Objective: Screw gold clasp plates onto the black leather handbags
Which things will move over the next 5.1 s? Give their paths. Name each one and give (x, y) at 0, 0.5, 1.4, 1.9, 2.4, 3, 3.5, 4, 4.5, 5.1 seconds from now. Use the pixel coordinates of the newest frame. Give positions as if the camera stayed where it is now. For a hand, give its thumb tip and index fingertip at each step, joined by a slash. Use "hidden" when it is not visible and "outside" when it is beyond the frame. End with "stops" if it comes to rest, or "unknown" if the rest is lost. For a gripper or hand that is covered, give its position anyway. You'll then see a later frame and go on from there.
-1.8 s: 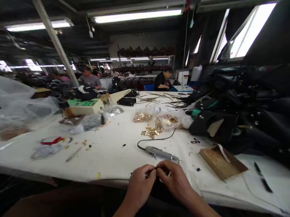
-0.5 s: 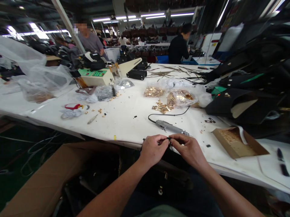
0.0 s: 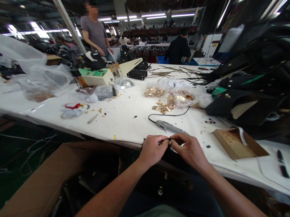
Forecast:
left hand: (168, 141)/(172, 144) (168, 141)/(172, 141) (167, 140)/(170, 141) stops
right hand: (173, 141)/(169, 142) (173, 140)/(170, 139) (173, 140)/(171, 139) (174, 138)/(172, 137) (174, 139)/(170, 137) (172, 142)/(170, 140) (173, 143)/(170, 135) stops

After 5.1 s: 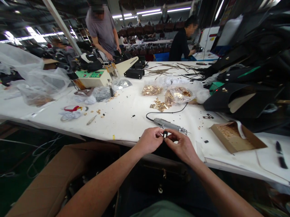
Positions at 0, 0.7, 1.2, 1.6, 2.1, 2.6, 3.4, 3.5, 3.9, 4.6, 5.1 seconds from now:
black leather handbag: (164, 167) (164, 167) (163, 168) (164, 167) (165, 168) (165, 167) (165, 168) (164, 168) (162, 179) (166, 170) (167, 166)
gold clasp frame: (165, 135) (165, 136) (165, 135) (165, 134) (166, 136) (167, 134) (168, 140) (166, 141) (162, 155) (167, 139) (165, 135)
left hand: (162, 139)/(167, 136) (162, 139)/(167, 137) (162, 139)/(166, 136) (161, 139)/(166, 135) (163, 140)/(168, 136) (165, 135)/(168, 137) (169, 147)/(166, 138) (166, 157)/(162, 148) (161, 171)/(165, 163) (164, 149)/(165, 146) (164, 145)/(166, 141)
right hand: (168, 139)/(164, 131) (168, 140)/(164, 132) (168, 141)/(164, 132) (167, 140)/(163, 131) (168, 135)/(165, 133) (169, 134)/(165, 133) (169, 135)/(166, 136) (167, 136)/(165, 139) (163, 149)/(162, 155) (167, 136)/(166, 138) (167, 134)/(165, 135)

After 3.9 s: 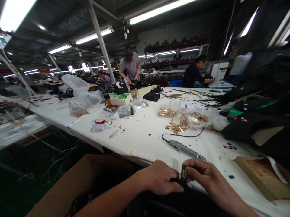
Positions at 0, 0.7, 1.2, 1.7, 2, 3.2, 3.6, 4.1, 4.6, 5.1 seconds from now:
black leather handbag: (184, 202) (186, 199) (186, 196) (187, 194) (184, 184) (186, 193) (186, 195) (186, 194) (185, 192) (185, 190)
gold clasp plate: (227, 147) (227, 147) (227, 147) (227, 147) (227, 147) (201, 149) (183, 157) (182, 159) stops
gold clasp frame: (184, 174) (185, 163) (182, 158) (183, 158) (182, 157) (182, 158) hidden hidden hidden hidden
left hand: (182, 194)/(186, 186) (183, 173)/(184, 170) (182, 169)/(184, 166) (182, 169)/(185, 166) (180, 166)/(184, 164) (182, 170)/(185, 165) stops
right hand: (185, 167)/(183, 175) (186, 159)/(185, 161) (184, 158)/(182, 158) (186, 156)/(185, 154) (209, 155)/(207, 157) (202, 146)/(202, 148) (184, 153)/(184, 155) (183, 156)/(183, 158) stops

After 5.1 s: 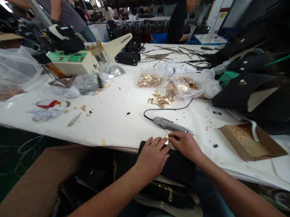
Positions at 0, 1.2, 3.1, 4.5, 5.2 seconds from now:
black leather handbag: (170, 176) (171, 178) (167, 161) (171, 168) (171, 179)
gray electric screwdriver: (171, 126) (171, 126) (170, 128) (235, 106) (208, 123)
left hand: (168, 155)/(171, 146) (167, 158)/(169, 151) (174, 168)/(169, 150) (169, 156)/(171, 144) (175, 158)/(172, 146)
right hand: (170, 137)/(167, 138) (171, 142)/(171, 144) (173, 132)/(174, 127) (220, 103)/(219, 106) (193, 118)/(191, 120)

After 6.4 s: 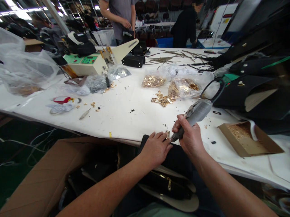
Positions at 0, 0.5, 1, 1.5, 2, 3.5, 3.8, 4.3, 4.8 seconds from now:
black leather handbag: (169, 169) (169, 169) (169, 169) (169, 167) (169, 166) (169, 164) (169, 162) (168, 162) (170, 169)
gray electric screwdriver: (192, 118) (192, 119) (192, 118) (189, 110) (180, 111) (241, 108) (235, 107) (235, 106) (199, 116)
left hand: (172, 147)/(172, 141) (172, 147)/(172, 141) (173, 147)/(172, 140) (174, 150)/(171, 140) (174, 151)/(170, 140) (165, 142)/(171, 139) (164, 143)/(170, 138) (164, 143)/(170, 140) (171, 147)/(171, 141)
right hand: (180, 115)/(180, 120) (179, 116)/(179, 120) (179, 116)/(180, 120) (176, 108)/(176, 111) (166, 113)/(167, 117) (225, 103)/(225, 105) (221, 102)/(220, 106) (222, 101)/(221, 105) (187, 110)/(186, 115)

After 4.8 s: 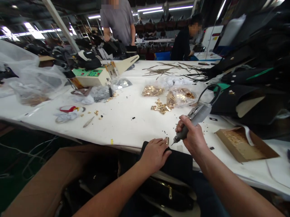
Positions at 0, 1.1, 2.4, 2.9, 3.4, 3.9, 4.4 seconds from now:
black leather handbag: (170, 175) (169, 176) (169, 175) (169, 174) (169, 173) (168, 164) (168, 167)
gray electric screwdriver: (193, 121) (185, 124) (186, 123) (181, 121) (167, 124) (164, 123) (176, 120)
left hand: (171, 152)/(170, 146) (169, 150)/(170, 146) (172, 154)/(170, 146) (171, 153)/(169, 148) (171, 153)/(170, 147) (167, 155)/(169, 147) (162, 157)/(161, 144)
right hand: (182, 116)/(182, 121) (173, 119)/(175, 125) (175, 120)/(176, 124) (169, 120)/(171, 122) (157, 129)/(160, 132) (154, 127)/(159, 130) (181, 125)/(178, 118)

